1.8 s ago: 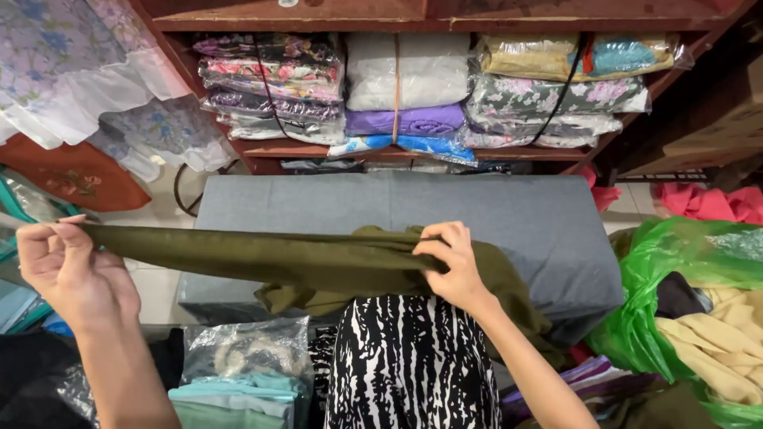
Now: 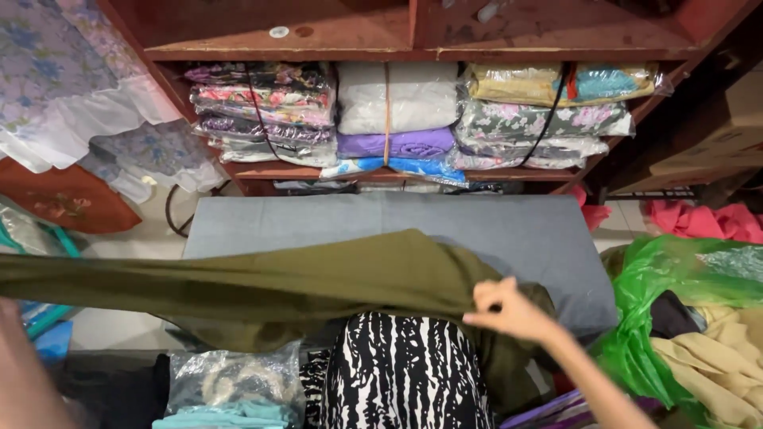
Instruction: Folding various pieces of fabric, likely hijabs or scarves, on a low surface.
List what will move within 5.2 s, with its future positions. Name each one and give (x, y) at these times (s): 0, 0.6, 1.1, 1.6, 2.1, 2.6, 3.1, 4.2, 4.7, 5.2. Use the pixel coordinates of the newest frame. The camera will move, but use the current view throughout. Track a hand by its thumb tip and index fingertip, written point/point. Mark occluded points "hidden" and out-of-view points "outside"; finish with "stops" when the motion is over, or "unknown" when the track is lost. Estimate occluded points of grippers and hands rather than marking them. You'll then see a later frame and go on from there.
olive green scarf: (358, 280) (358, 288) (360, 281) (360, 285) (364, 286) (368, 273) (391, 277) (385, 286) (386, 293) (397, 291)
right hand: (468, 317)/(491, 320) (515, 337)/(510, 325) (472, 303)/(473, 294) (469, 306)/(473, 300) (467, 311)/(468, 302) (467, 312)/(469, 308) (471, 302)/(476, 300) (480, 288)/(478, 283) (482, 285)/(482, 283) (438, 299)/(435, 292)

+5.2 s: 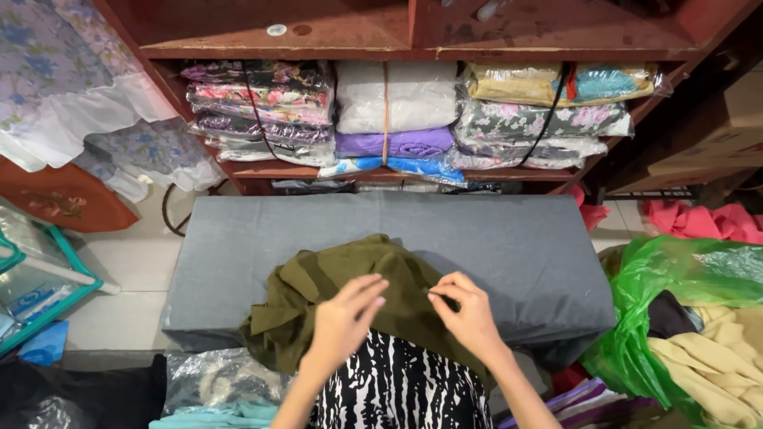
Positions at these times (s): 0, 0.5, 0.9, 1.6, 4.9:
olive green scarf: (393, 292) (363, 290) (364, 291) (357, 288) (392, 275)
left hand: (378, 299)/(383, 282) (412, 327)/(415, 313) (414, 322)/(414, 321) (411, 319)/(411, 315) outside
right hand: (434, 300)/(431, 293) (425, 326)/(421, 316) (432, 329)/(432, 308) (434, 329)/(430, 320) unknown

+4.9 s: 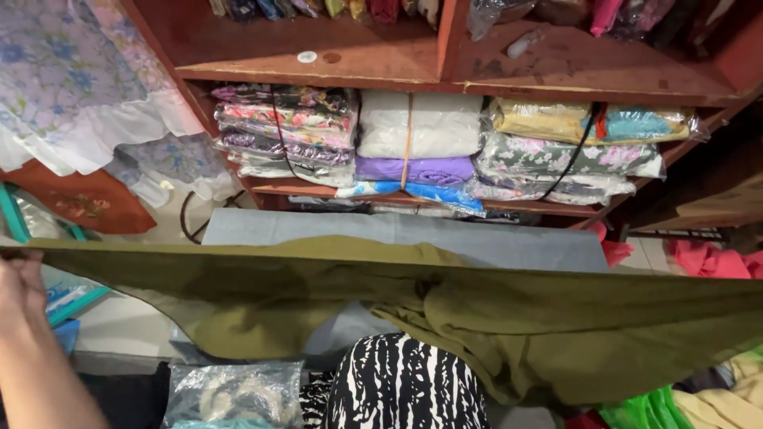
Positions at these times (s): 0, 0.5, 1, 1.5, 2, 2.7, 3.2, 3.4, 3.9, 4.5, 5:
olive green scarf: (405, 292) (403, 283) (410, 263) (395, 259) (393, 283) stops
left hand: outside (24, 207)/(42, 213) (60, 256)/(67, 262) (320, 346)/(323, 347) (409, 376)/(409, 376) (414, 405)/(414, 385) (400, 396)/(402, 387) (404, 398)/(400, 385) (406, 403)/(406, 394) (403, 401)/(400, 396) (401, 404)/(389, 383)

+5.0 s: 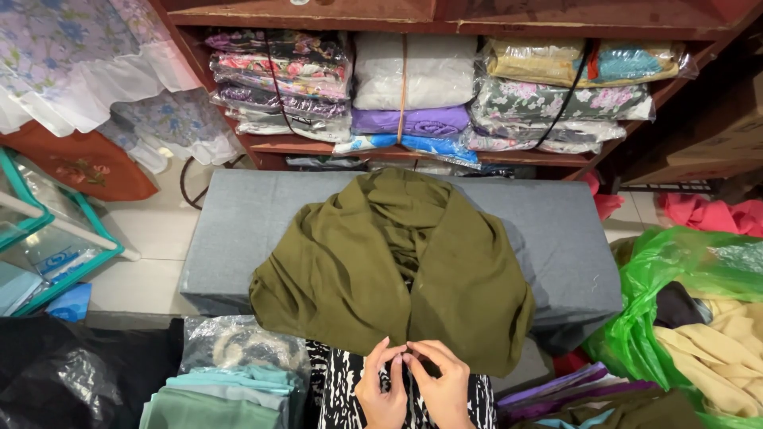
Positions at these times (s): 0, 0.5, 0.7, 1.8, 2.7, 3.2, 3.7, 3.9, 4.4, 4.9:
olive green scarf: (391, 249) (390, 249) (390, 250) (390, 250) (393, 259) stops
left hand: (399, 360)/(387, 340) (405, 352)/(394, 342) (411, 339)/(403, 331) (400, 353)/(404, 317) (380, 209)/(386, 205) (397, 188)/(400, 182) (400, 184)/(401, 178) (395, 185)/(399, 176) (393, 187)/(396, 174) (389, 170)/(391, 169)
right hand: (408, 360)/(410, 346) (416, 357)/(416, 343) (418, 341)/(416, 334) (415, 335)/(417, 329) (416, 385)/(414, 391) (443, 289)/(438, 283) stops

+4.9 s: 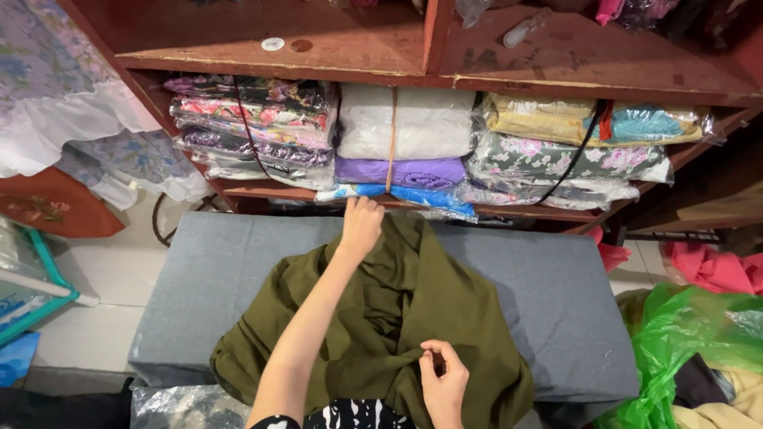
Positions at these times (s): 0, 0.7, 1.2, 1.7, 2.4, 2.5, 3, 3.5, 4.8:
olive green scarf: (379, 316) (401, 290) (417, 172) (382, 281) (382, 327) (386, 332) (388, 351) (388, 339) (391, 214)
left hand: (376, 215)/(377, 214) (172, 147)/(165, 141) outside/(20, 67) (83, 389)/(101, 375) outside/(133, 416) outside/(120, 428) outside outside/(182, 425) outside/(94, 242)
right hand: (426, 357)/(423, 349) (600, 286)/(614, 284) (762, 108)/(734, 98) (718, 370)/outside outside outside outside outside unknown

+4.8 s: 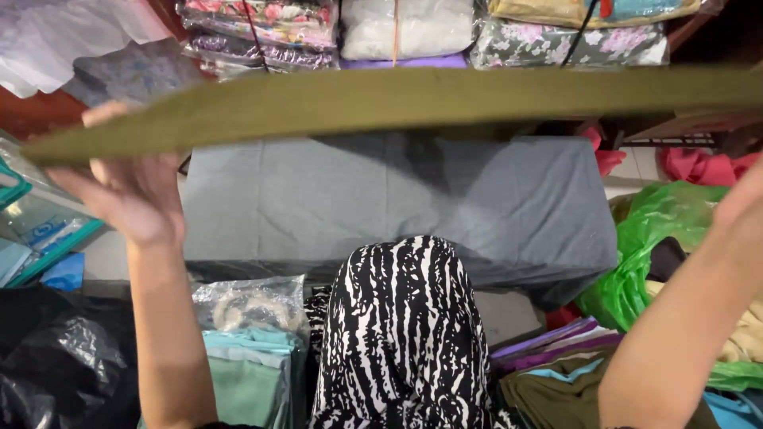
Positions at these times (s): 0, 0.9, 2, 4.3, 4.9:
olive green scarf: (399, 98) (399, 253) (393, 249) (423, 14) (398, 234)
left hand: (50, 182)/(127, 125) (254, 332)/(243, 312) (511, 313)/(511, 312) outside (235, 356)/(233, 321)

